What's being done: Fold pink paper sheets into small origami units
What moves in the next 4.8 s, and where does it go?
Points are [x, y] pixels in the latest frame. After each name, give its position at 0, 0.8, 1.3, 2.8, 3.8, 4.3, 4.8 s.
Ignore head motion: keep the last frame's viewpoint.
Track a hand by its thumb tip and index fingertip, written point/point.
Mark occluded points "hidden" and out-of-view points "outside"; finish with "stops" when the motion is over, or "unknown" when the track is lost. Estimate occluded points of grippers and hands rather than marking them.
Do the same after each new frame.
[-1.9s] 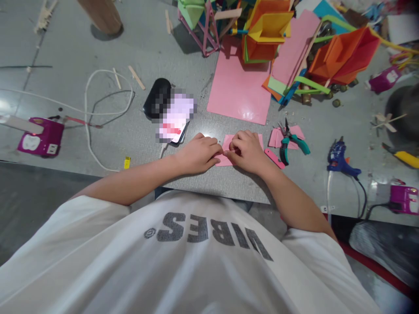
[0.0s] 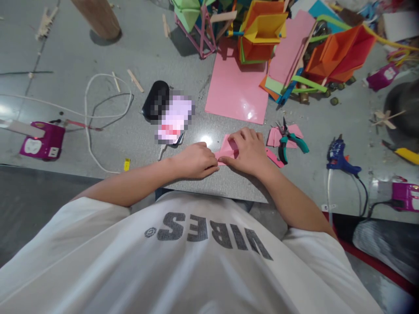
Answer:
left hand: [216, 167]/[210, 169] [217, 163]/[210, 165] [215, 157]/[220, 150] [212, 148]/[220, 134] stops
right hand: [218, 157]/[227, 142] [230, 147]/[232, 134] [232, 140]/[240, 142] [237, 138]/[239, 133] [236, 138]/[238, 135] stops

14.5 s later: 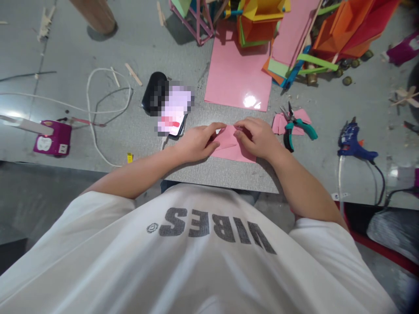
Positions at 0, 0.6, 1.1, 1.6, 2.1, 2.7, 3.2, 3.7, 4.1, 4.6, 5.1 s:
left hand: [213, 143]/[223, 127] [213, 143]/[223, 127] [213, 143]/[224, 128] [213, 144]/[224, 128] [214, 144]/[224, 130] [214, 144]/[223, 131] [214, 145]/[222, 135] [213, 144]/[224, 129] [214, 144]/[224, 129] [214, 144]/[224, 130] [215, 145]/[223, 136]

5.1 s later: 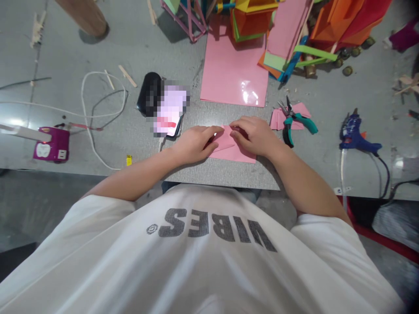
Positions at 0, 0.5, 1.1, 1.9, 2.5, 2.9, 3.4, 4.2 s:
small folded pink paper: [230, 145] [231, 145] [230, 146] [230, 144] [231, 139] [231, 133] [229, 140] [230, 147]
left hand: [213, 143]/[221, 134] [214, 145]/[222, 136] [214, 147]/[222, 138] [212, 143]/[220, 130] [212, 142]/[218, 124] [213, 135]/[212, 121] [216, 136]/[213, 124] [217, 135]/[215, 136]
right hand: [228, 133]/[227, 131] [229, 133]/[227, 132] [227, 134]/[227, 133] [228, 131]/[227, 130] [234, 125]/[232, 127] [243, 122]/[238, 116] [227, 135]/[228, 114] [226, 134]/[229, 130]

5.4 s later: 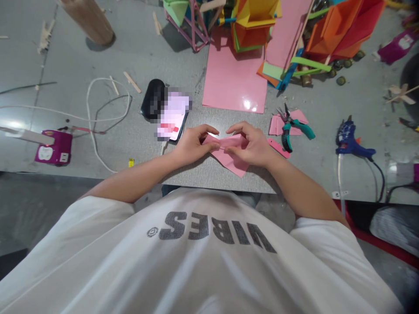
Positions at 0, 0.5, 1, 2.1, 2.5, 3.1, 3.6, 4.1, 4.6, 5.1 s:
small folded pink paper: [230, 154] [230, 153] [229, 153] [232, 147] [231, 149] [230, 148] [222, 128] [223, 125] [228, 127] [230, 131]
left hand: [218, 147]/[218, 137] [220, 150]/[220, 140] [220, 150]/[220, 145] [219, 129]/[213, 137] [216, 131]/[215, 134] [217, 144]/[217, 138] [208, 128]/[202, 123] [206, 127]/[200, 121] [207, 137]/[207, 127] [213, 141]/[217, 144]
right hand: [223, 152]/[226, 135] [224, 150]/[229, 135] [223, 153]/[222, 134] [230, 145]/[230, 124] [227, 148]/[226, 126] [229, 150]/[225, 124] [237, 129]/[235, 116] [238, 129]/[235, 116] [236, 126]/[246, 128] [237, 127]/[244, 128]

